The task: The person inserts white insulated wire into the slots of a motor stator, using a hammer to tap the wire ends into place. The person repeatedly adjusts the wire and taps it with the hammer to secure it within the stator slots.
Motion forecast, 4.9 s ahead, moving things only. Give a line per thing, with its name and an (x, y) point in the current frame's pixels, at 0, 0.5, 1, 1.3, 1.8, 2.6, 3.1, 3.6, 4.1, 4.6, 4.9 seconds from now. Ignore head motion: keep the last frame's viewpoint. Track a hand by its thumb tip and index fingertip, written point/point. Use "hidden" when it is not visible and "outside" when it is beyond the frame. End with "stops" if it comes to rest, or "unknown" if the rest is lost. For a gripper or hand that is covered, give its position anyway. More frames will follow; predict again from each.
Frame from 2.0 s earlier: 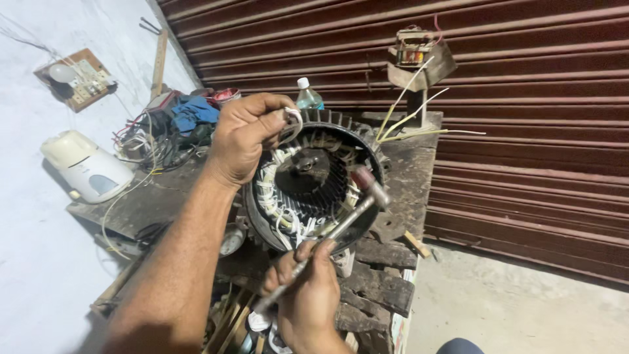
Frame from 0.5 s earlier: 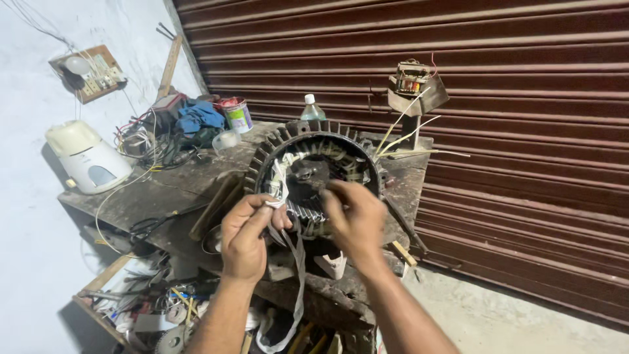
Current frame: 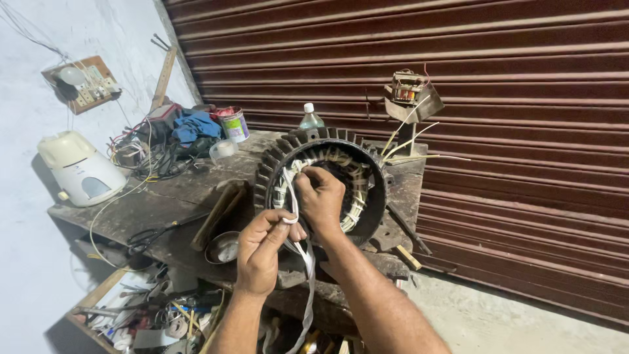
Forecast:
white binding tape: (298, 236) (302, 238) (314, 252) (317, 241) (324, 235) (328, 248) (314, 247) (312, 172) (340, 167) (346, 170) (345, 166)
left hand: (283, 223)/(296, 219) (302, 215)/(292, 190) (303, 189)/(297, 157) (295, 174)/(298, 163) (301, 173)/(291, 171) (308, 184)/(306, 180) (309, 177)/(303, 163) (311, 207)/(293, 178) (319, 184)/(319, 142) (316, 178)/(309, 148) (312, 171)/(302, 150)
right hand: (301, 174)/(303, 169) (328, 161)/(322, 163) (330, 169)/(334, 170) (336, 178)/(345, 175) (347, 162)/(352, 164) (338, 159)/(338, 157) (330, 176)/(325, 177) (329, 193)/(327, 193) (355, 182)/(347, 184) (363, 179)/(357, 185) (369, 176)/(361, 183)

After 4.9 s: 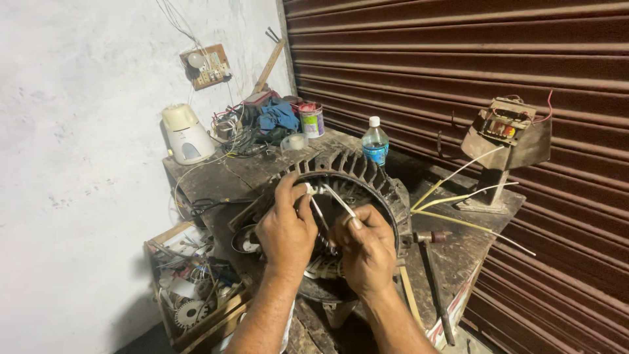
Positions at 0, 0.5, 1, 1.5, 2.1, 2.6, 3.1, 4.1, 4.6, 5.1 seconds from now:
small hammer with reddish head: (433, 280) (433, 280) (433, 280) (433, 280) (433, 280) (433, 280) (433, 280) (433, 280) (464, 272) (501, 263)
white binding tape: (338, 201) (339, 206) (338, 212) (348, 203) (277, 165) (312, 222) (328, 226) (342, 227) (336, 218) (327, 212)
left hand: (306, 195)/(293, 172) (303, 189)/(295, 171) (311, 195)/(306, 178) (315, 196)/(302, 187) (313, 191)/(297, 177) (297, 201)/(290, 204) (302, 197)/(298, 189) (306, 197)/(306, 186) (326, 251)/(328, 242) (320, 254)/(337, 248)
right hand: (358, 221)/(350, 225) (357, 233)/(353, 235) (351, 250)/(350, 255) (374, 228)/(366, 230) (276, 182)/(268, 168) (326, 257)/(312, 252) (332, 267)/(327, 234) (362, 261)/(349, 251) (361, 245)/(355, 237) (415, 271)/(424, 255)

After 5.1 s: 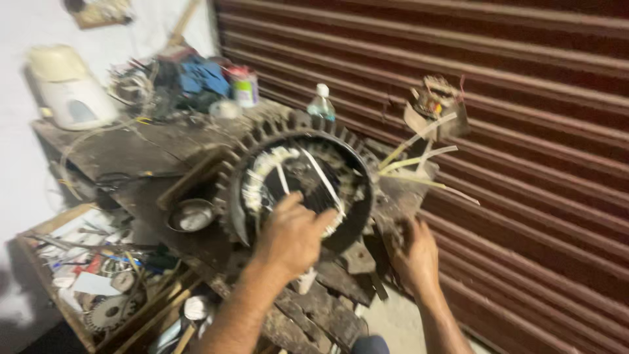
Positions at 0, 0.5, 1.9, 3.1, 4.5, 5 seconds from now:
small hammer with reddish head: (467, 220) (494, 211) (389, 218) (341, 234) (408, 234) (408, 234)
white binding tape: (322, 180) (325, 178) (274, 260) (316, 112) (306, 201) (302, 204)
left hand: (316, 221)/(332, 215) (323, 223)/(333, 216) (335, 192)/(334, 189) (307, 100)/(321, 93) (313, 256)/(316, 257) (306, 251)/(308, 256)
right hand: (391, 234)/(399, 219) (475, 243)/(473, 235) (397, 266)/(387, 265) (371, 201)/(386, 209) (345, 227)/(342, 214) (287, 200)/(280, 205)

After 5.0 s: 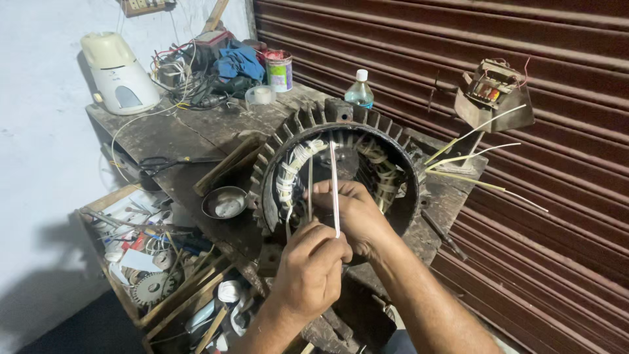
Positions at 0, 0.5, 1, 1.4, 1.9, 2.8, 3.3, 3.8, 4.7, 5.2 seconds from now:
white binding tape: (335, 197) (333, 197) (314, 218) (316, 216) (316, 213) (315, 212) (319, 212) (318, 212) (325, 222) (322, 223)
left hand: (340, 249)/(342, 254) (339, 252)/(339, 255) (296, 190)/(300, 183) (313, 189)/(316, 182) (316, 192)/(312, 189) (308, 188)/(310, 186) (307, 186)/(320, 181) (312, 186)/(322, 180) stops
right hand: (318, 192)/(310, 197) (319, 194)/(313, 195) (321, 193)/(318, 194) (325, 193)/(321, 198) (326, 196)/(320, 196) (327, 195)/(323, 197) (319, 174)/(312, 175) (318, 175)/(318, 162) (324, 187)/(335, 183) (326, 190)/(340, 181)

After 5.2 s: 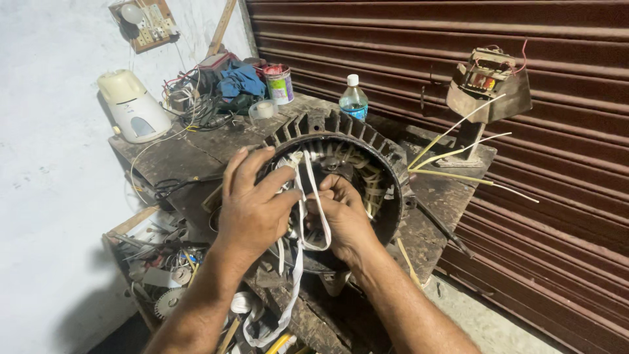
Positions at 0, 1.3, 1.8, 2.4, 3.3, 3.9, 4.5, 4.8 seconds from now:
white binding tape: (306, 231) (313, 233) (310, 232) (309, 228) (308, 221) (313, 181) (329, 179) (339, 179)
left hand: (293, 196)/(296, 193) (300, 207)/(326, 187) (297, 199)/(315, 184) (295, 206)/(304, 196) (289, 201)/(298, 195) (299, 194)/(299, 184) (313, 162)/(299, 156) (306, 161)/(301, 144)
right hand: (309, 198)/(322, 187) (314, 192)/(327, 186) (315, 192)/(327, 183) (314, 198)/(324, 184) (317, 162)/(312, 164) (328, 163)/(329, 165) (346, 223)/(343, 215) (351, 224)/(351, 214)

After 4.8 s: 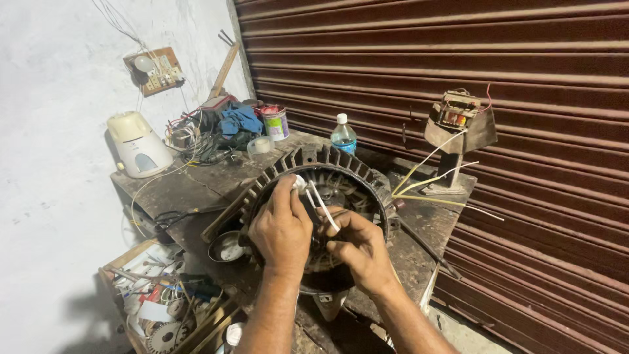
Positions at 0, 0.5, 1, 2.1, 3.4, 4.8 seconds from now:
small hammer with reddish head: (426, 248) (426, 248) (426, 248) (426, 248) hidden (343, 258)
white binding tape: (323, 206) (322, 201) (329, 205) (335, 214) (345, 182) (341, 148)
left hand: (295, 191)/(290, 176) (296, 189)/(301, 179) (299, 188)/(296, 177) (309, 192)/(297, 181) (310, 213)/(321, 210) (323, 132)/(327, 133)
right hand: (334, 246)/(334, 237) (334, 247)/(331, 234) (343, 238)/(337, 231) (362, 254)/(355, 257) (360, 200)/(353, 194) (411, 245)/(377, 232)

